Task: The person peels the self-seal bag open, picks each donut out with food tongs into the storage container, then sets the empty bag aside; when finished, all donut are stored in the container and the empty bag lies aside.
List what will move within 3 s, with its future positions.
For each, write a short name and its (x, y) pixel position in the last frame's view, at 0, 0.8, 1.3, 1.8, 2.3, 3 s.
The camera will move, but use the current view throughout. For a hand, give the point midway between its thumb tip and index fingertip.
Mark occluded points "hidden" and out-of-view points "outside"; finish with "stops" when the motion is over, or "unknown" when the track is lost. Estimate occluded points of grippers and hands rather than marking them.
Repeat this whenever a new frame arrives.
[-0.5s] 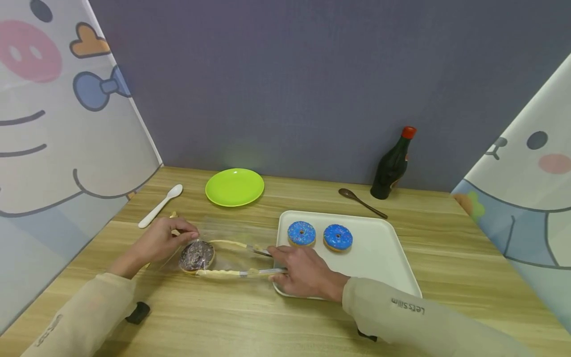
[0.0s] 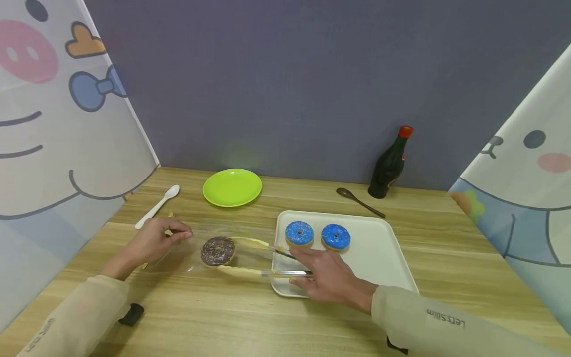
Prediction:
chocolate sprinkled donut: (218, 251) (297, 253) (343, 257) (374, 250) (374, 240) (374, 241)
yellow-tipped food tongs: (270, 261) (354, 276) (401, 287) (428, 286) (427, 277) (449, 261)
right hand: (290, 270) (376, 293) (432, 311) (461, 314) (455, 303) (477, 287)

